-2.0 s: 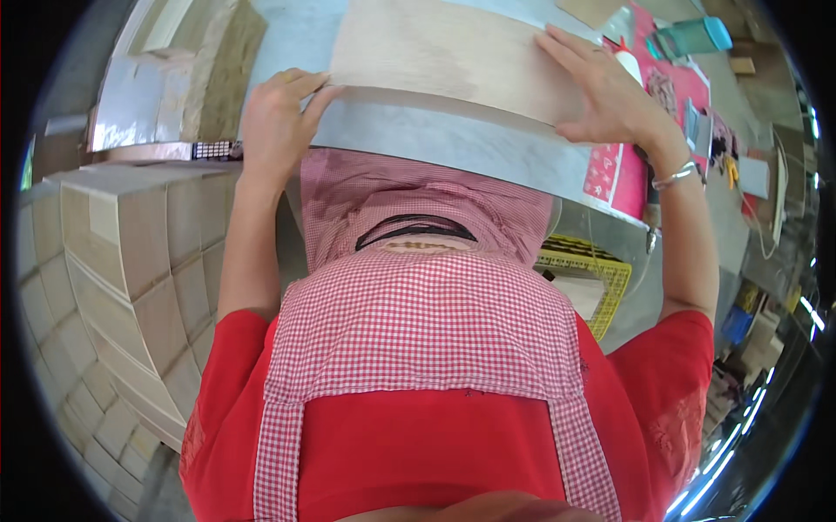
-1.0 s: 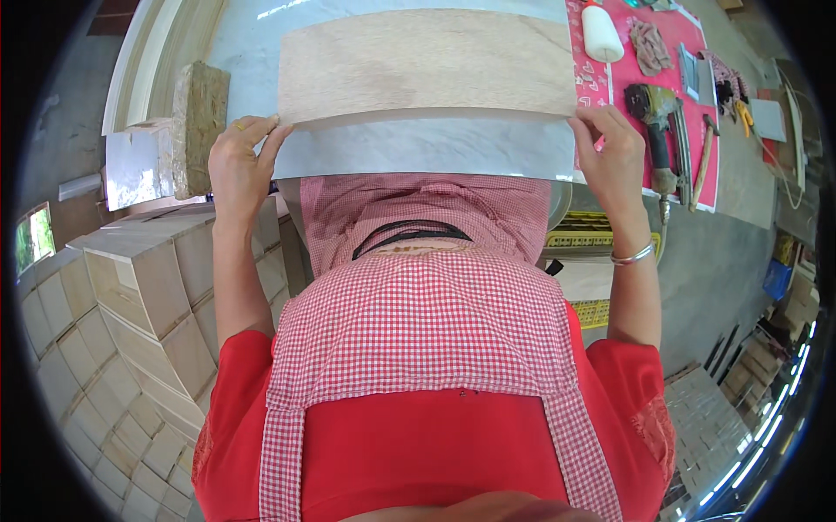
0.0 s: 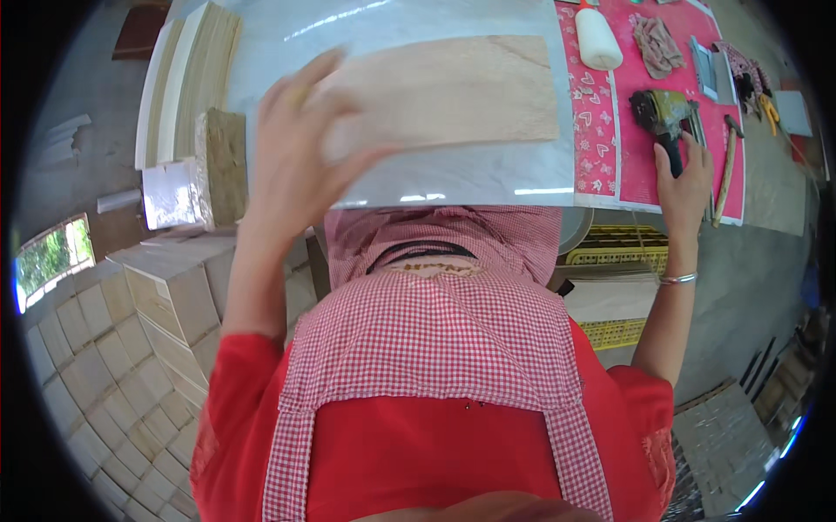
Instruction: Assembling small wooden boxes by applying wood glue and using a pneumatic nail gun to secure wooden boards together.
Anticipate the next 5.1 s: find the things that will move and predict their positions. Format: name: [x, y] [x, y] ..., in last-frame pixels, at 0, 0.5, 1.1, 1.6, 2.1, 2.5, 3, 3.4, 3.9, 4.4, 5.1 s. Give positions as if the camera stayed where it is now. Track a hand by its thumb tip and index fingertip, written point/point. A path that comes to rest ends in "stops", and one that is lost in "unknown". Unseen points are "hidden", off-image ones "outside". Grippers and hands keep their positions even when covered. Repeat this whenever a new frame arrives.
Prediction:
wooden box with plywood bottom: [431, 91] [375, 93] [378, 106] [357, 114] [383, 132] [369, 142] [337, 160] [356, 146] [352, 126] [304, 125] [440, 83]
pneumatic nail gun: [666, 123] [676, 112] [638, 154] [624, 147] [560, 163] [530, 152] [498, 153] [424, 200] [413, 172] [508, 148] [518, 177]
left hand: [378, 149]/[347, 107] [514, 128]/[498, 59] [501, 122]/[491, 60] [485, 138]/[466, 68] [357, 167]/[335, 109] [358, 172]/[334, 119] [342, 182]/[312, 138] [366, 194]/[335, 135] [374, 177]/[337, 119] [403, 241]/[333, 185] [288, 19]/[287, 18]
right hand: [660, 148]/[682, 130] [677, 144]/[697, 129] [632, 190]/[648, 178] [626, 189]/[643, 166] [572, 196]/[596, 185] [548, 184]/[575, 177] [529, 181]/[543, 152] [488, 236]/[511, 198] [471, 220]/[500, 181] [541, 202]/[557, 149] [545, 221]/[563, 171]

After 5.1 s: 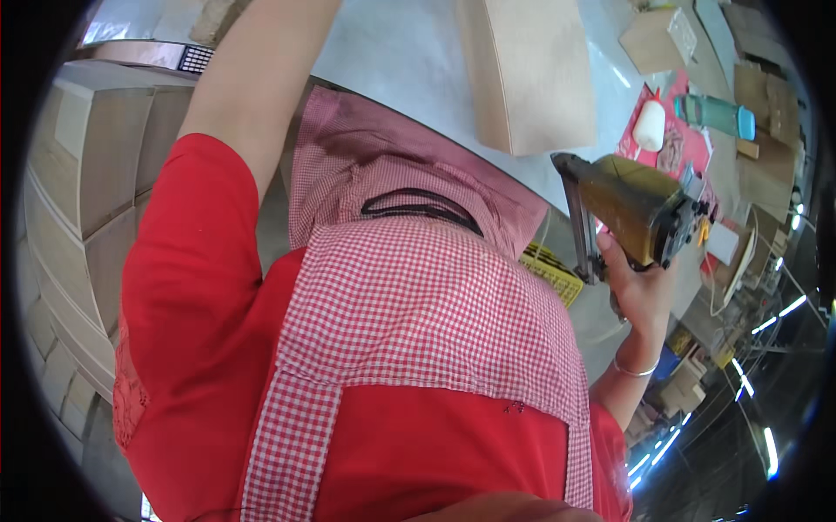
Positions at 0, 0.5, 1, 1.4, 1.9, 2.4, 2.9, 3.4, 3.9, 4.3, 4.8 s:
wooden box with plywood bottom: [529, 68] [529, 89] [532, 93] [532, 97] [531, 95] [568, 109] [491, 62] [475, 51] [575, 96] [577, 100] [497, 67]
pneumatic nail gun: [627, 209] [635, 212] [631, 212] [635, 208] [624, 212] [673, 226] [660, 230] [661, 232] [642, 197] [641, 196] [647, 178]
left hand: outside outside outside outside outside [561, 119]/[580, 66] [572, 147]/[588, 107] [550, 126]/[588, 67] [517, 101]/[536, 55] [527, 102]/[542, 59] [431, 108]/outside
right hand: [601, 238]/[623, 213] [605, 244]/[623, 221] [604, 242]/[622, 221] [607, 237]/[619, 222] [599, 239]/[612, 227] [647, 242]/[652, 244] [635, 249]/[641, 244] [633, 249]/[640, 245] [612, 221]/[621, 215] [610, 220]/[619, 214] [611, 207]/[623, 203]

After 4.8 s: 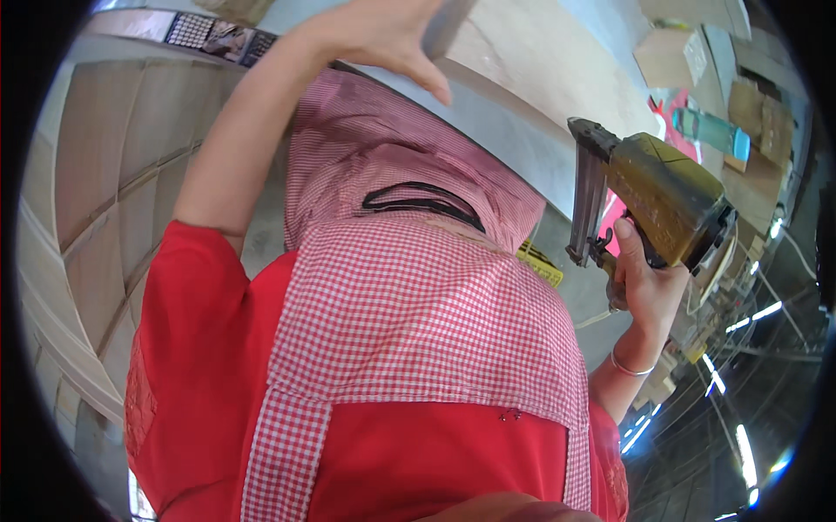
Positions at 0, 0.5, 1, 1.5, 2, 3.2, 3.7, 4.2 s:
wooden box with plywood bottom: [536, 72] [530, 34] [538, 35] [527, 66] [476, 94] [163, 434] [144, 403] hidden
pneumatic nail gun: [660, 196] [613, 128] [607, 139] [692, 219] [635, 205] stops
left hand: [459, 104]/outside [480, 88]/outside [486, 87]/outside [426, 28]/[383, 6] [430, 77]/[393, 31] [167, 466]/[159, 450] [144, 428]/[141, 412] [157, 396]/[149, 381]
right hand: [623, 218]/[632, 214] [569, 169]/[586, 161] [554, 175]/[575, 167] [665, 228]/[675, 225] [598, 213]/[627, 212] [554, 56]/[586, 34] [552, 30]/[578, 6] [540, 54]/[567, 34]

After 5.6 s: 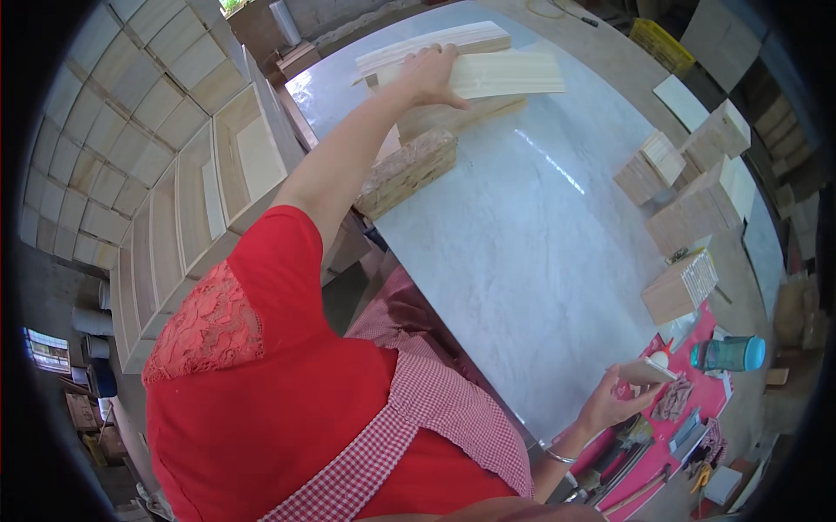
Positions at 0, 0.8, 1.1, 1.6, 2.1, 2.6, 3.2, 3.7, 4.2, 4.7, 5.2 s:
pneumatic nail gun: [614, 459] [614, 459] [614, 459] [614, 459] [614, 459] [614, 459] [614, 459] [614, 459] [635, 432] [631, 411] [576, 393]
long wooden side board: [483, 74] [442, 200] [439, 186] [464, 234] [464, 239] [465, 239] [461, 237] [461, 233] [467, 227] [486, 230] [492, 239]
small wooden end piece: [645, 372] [573, 371] [556, 364] [528, 328] [523, 333] [520, 334] hidden hidden hidden [504, 336] [506, 337]
left hand: [464, 106]/[447, 62] [448, 278]/[476, 250] [496, 286]/[535, 246] [500, 335]/[556, 296] [495, 334]/[553, 295] [494, 332]/[551, 296] [496, 329]/[551, 293] [499, 329]/[550, 291] [509, 332]/[559, 291] [516, 338]/[557, 293] [519, 339]/[553, 299]
right hand: [618, 368]/[664, 379] [545, 378]/[599, 363] [527, 373]/[583, 352] [504, 338]/[550, 301] [501, 337]/[546, 300] [500, 337]/[544, 300] [471, 359]/[529, 327] [584, 421]/[602, 420] [615, 445]/[638, 447] [608, 442]/[620, 439] [565, 418]/[592, 399]

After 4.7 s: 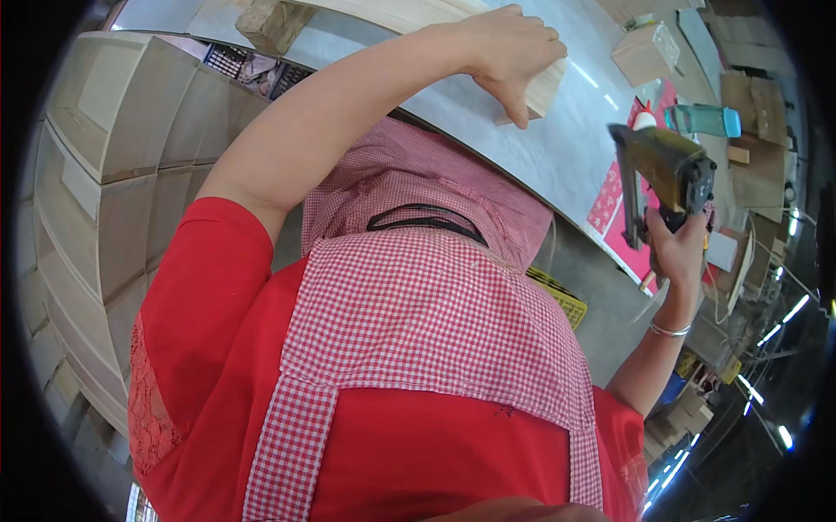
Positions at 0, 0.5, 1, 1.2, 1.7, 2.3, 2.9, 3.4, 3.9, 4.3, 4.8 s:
pneumatic nail gun: [666, 170] [648, 151] [648, 140] [655, 108] [652, 94] [668, 196] [651, 216] stops
long wooden side board: [431, 13] [440, 22] [434, 20] [420, 19] [417, 26] [464, 35] [474, 68] [473, 70] [451, 66] [462, 60] [502, 56]
small wooden end piece: [507, 119] [511, 119] [511, 122] [508, 123] [504, 125] [572, 46] hidden hidden hidden hidden hidden
small wooden end piece: hidden hidden hidden hidden hidden hidden hidden [651, 96] [595, 173] [583, 167] [561, 138]
left hand: [524, 116]/[548, 57] [529, 116]/[548, 64] [519, 93]/[534, 38] [524, 118]/[540, 54] [523, 123]/[537, 57] [509, 18]/outside [433, 58]/[432, 60] [464, 149]/[462, 141] [531, 152]/[564, 106] [541, 155]/[574, 105] [565, 160]/[605, 111]
right hand: [650, 207]/[657, 203] [633, 184]/[645, 159] [632, 181]/[647, 152] [642, 148]/[651, 126] [642, 125]/[649, 111] [650, 220]/[668, 206] [636, 109]/[667, 124] [638, 83]/[654, 91] [582, 165]/[602, 170] [571, 175]/[581, 174] [542, 142]/[584, 123]

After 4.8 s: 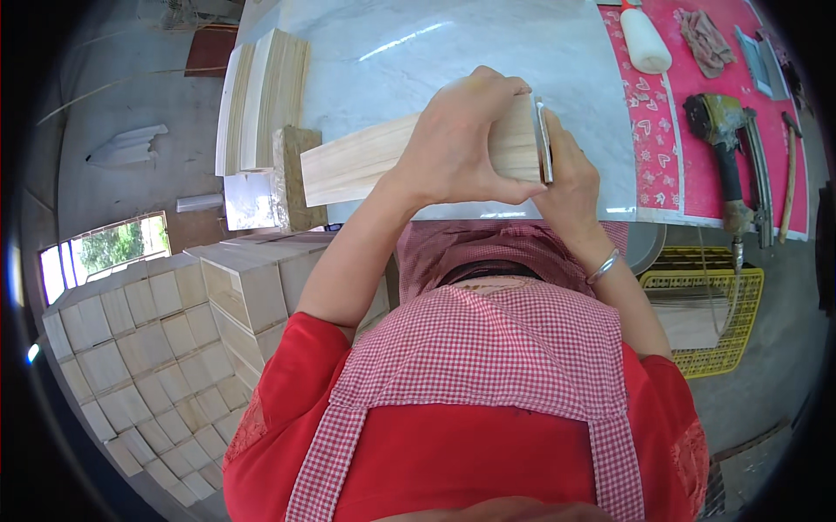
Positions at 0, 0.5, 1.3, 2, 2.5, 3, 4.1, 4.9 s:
pneumatic nail gun: [725, 140] [725, 140] [725, 140] [725, 140] [725, 140] [729, 123] [678, 135] [641, 46]
long wooden side board: [398, 151] [399, 151] [401, 158] [401, 154] [404, 154] [427, 135] [440, 120] [432, 130]
small wooden end piece: [543, 141] [545, 143] [552, 158] hidden hidden hidden [550, 171] hidden
left hand: [525, 179]/[522, 91] [533, 182]/[530, 93] [533, 184]/[526, 96] [537, 187]/[527, 96] [537, 180]/[527, 95] [557, 168]/[544, 87] [565, 167]/[547, 94] [561, 169]/[532, 99]
right hand: [534, 157]/[548, 107] [526, 160]/[548, 109] [527, 179]/[549, 106] [536, 238]/[551, 169] [623, 198]/[632, 158] [726, 160]/[748, 131] [673, 198]/[670, 144] [647, 106]/[641, 62]

